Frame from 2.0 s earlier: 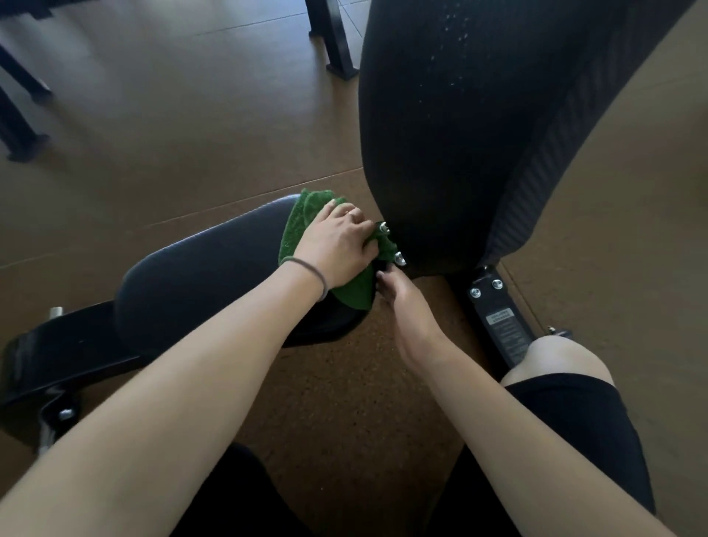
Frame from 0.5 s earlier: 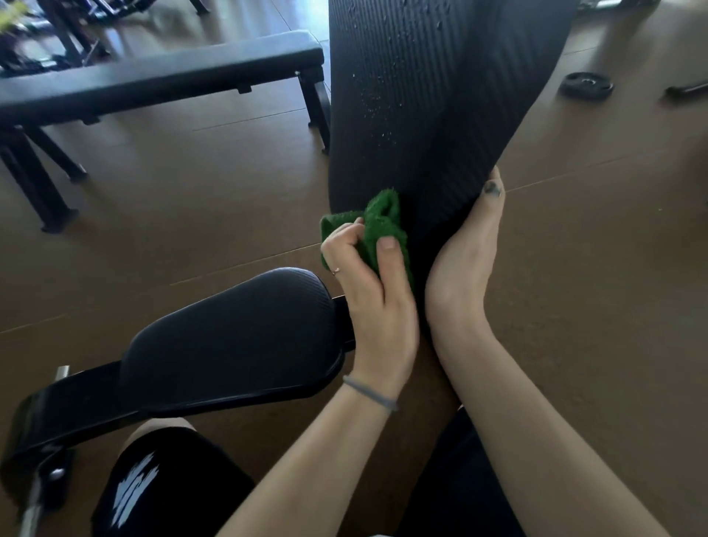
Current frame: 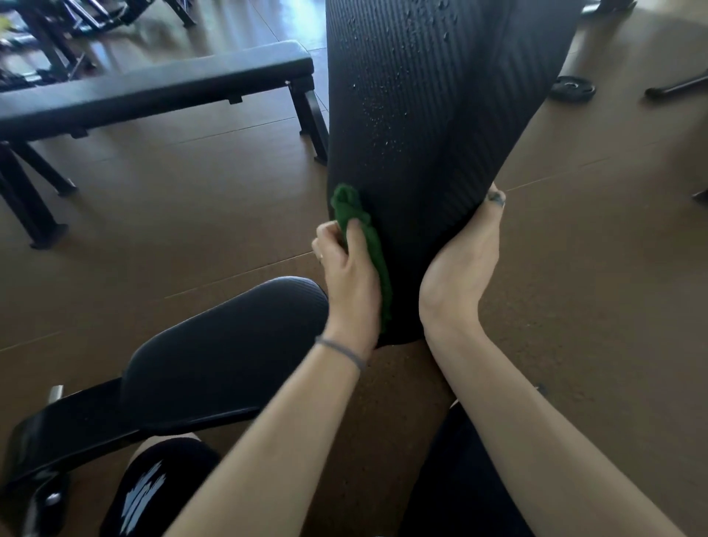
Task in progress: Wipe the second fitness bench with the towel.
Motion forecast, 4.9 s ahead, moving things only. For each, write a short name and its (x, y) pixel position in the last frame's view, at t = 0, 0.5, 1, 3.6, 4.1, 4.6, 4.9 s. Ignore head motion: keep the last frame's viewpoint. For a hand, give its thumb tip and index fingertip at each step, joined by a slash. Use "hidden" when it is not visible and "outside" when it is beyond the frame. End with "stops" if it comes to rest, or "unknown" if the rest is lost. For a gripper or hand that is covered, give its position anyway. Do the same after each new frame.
green towel: (351, 228) (336, 216) (333, 199) hidden hidden outside (352, 19)

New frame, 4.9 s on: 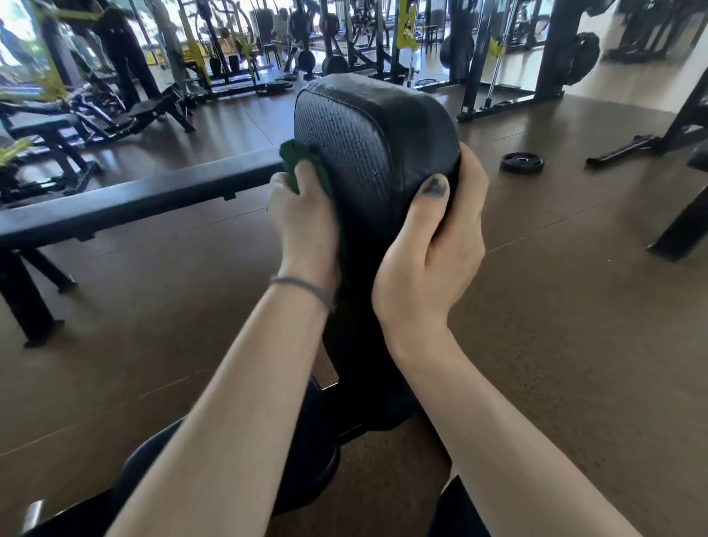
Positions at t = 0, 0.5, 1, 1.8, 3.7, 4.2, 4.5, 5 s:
green towel: (314, 188) (316, 137) (312, 118) (333, 106) hidden hidden hidden (292, 167)
left hand: (303, 155)/(316, 185) (302, 90)/(303, 118) (322, 66)/(300, 84) (343, 82)/(317, 94) unknown

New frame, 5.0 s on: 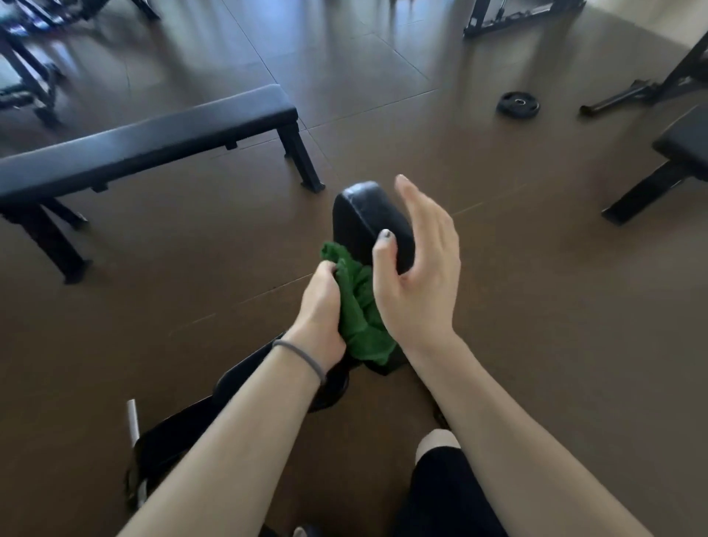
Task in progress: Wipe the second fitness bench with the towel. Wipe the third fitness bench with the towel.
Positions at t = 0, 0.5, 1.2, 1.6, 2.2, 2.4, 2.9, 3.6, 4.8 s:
green towel: (358, 304) (455, 205) (489, 126) (541, 87) (576, 46) (531, 34) outside (299, 10) (271, 98)
left hand: (345, 261)/(377, 271) (498, 148)/(482, 149) (455, 92)/(481, 87) (536, 52)/(518, 60) (537, 38)/(541, 30) (497, 25)/(502, 22) outside (282, 3)/(284, 9) (251, 107)/(244, 106)
right hand: (389, 231)/(400, 180) (478, 152)/(449, 134) (497, 119)/(476, 121) (546, 87)/(547, 78) (592, 40)/(598, 37) (545, 22)/(548, 27) outside outside/(301, 8) (259, 100)/(253, 95)

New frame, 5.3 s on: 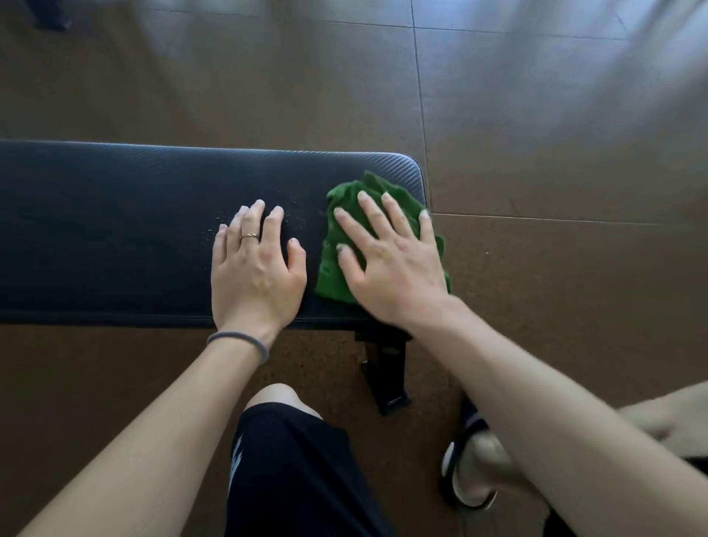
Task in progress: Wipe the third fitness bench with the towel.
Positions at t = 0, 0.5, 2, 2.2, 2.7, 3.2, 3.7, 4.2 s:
green towel: (378, 240) (380, 257) (401, 219) (400, 268) (371, 276) (335, 275) (325, 262) (299, 204)
left hand: (287, 240)/(271, 211) (288, 240)/(273, 212) (289, 240)/(272, 214) (289, 240)/(274, 215) (216, 228)/(213, 223) (188, 236)/(194, 237) (177, 237)/(193, 235) (177, 239)/(193, 236)
right hand: (343, 242)/(342, 205) (362, 254)/(369, 213) (393, 216)/(412, 187) (384, 278)/(403, 240) (328, 293)/(332, 251) (267, 302)/(272, 251) (279, 286)/(268, 240) (241, 213)/(237, 180)

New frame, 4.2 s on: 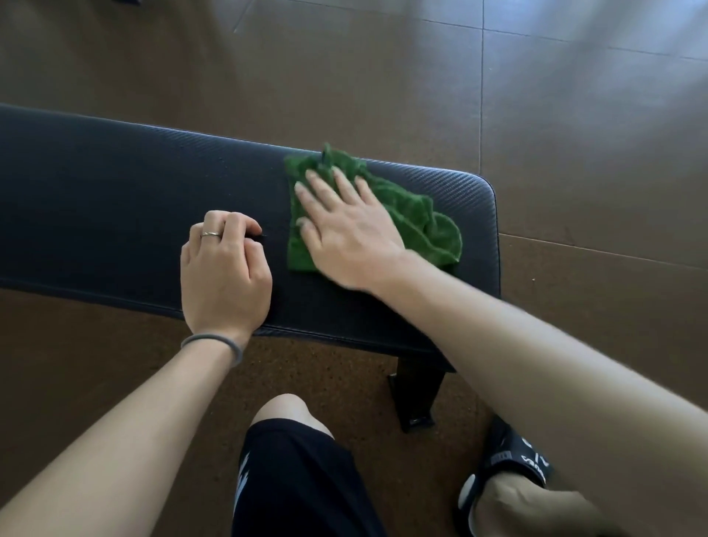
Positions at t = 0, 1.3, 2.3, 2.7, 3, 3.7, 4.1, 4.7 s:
green towel: (363, 216) (445, 264) (330, 208) (298, 215) (296, 256) (266, 267) (219, 233) (212, 172)
left hand: (242, 240)/(255, 236) (250, 241)/(256, 238) (176, 238)/(182, 238) (176, 253)/(167, 243) (177, 268)/(172, 242) (113, 245)/(114, 226) (103, 242)/(113, 221) (99, 242)/(110, 213)
right hand: (305, 219)/(303, 184) (401, 258)/(418, 220) (271, 238)/(265, 197) (235, 232)/(220, 196) (228, 284)/(222, 237) (200, 308)/(189, 260) (158, 274)/(156, 227) (169, 185)/(174, 151)

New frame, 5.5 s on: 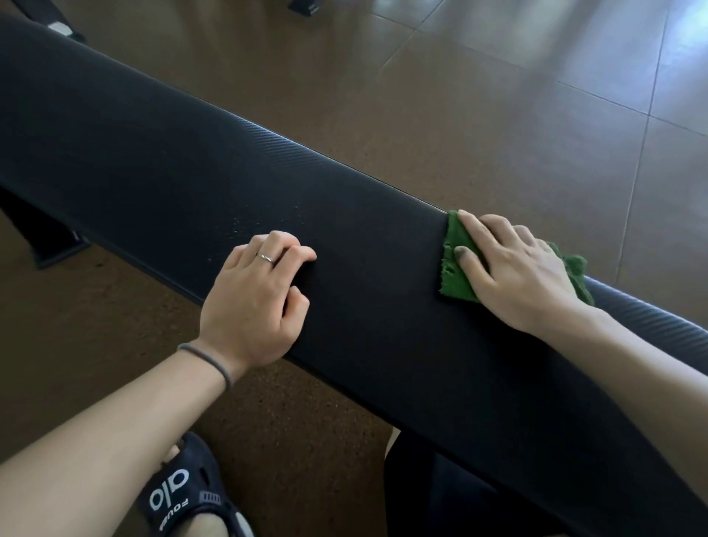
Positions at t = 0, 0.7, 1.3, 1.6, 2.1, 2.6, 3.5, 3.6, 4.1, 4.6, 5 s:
green towel: (507, 262) (398, 254) (396, 303) (363, 216) (267, 277) (239, 276) (383, 215) (412, 231) (269, 215) (267, 194) (230, 192)
left hand: (291, 286)/(305, 259) (289, 286)/(304, 257) (244, 238)/(254, 230) (172, 189)/(170, 191) (164, 192)/(172, 196) (159, 190)/(172, 198) (159, 191)/(166, 201) (160, 188)/(167, 200) (159, 190)/(168, 202) (126, 141)/(128, 156) (109, 145)/(117, 154)
right hand: (455, 240)/(461, 205) (343, 261)/(336, 217) (336, 321)/(328, 270) (302, 203)/(310, 169) (198, 263)/(220, 219) (178, 273)/(203, 232) (343, 172)/(363, 166) (372, 188)/(393, 182) (210, 197)/(242, 166) (201, 188)/(223, 155) (168, 170)/(180, 139)

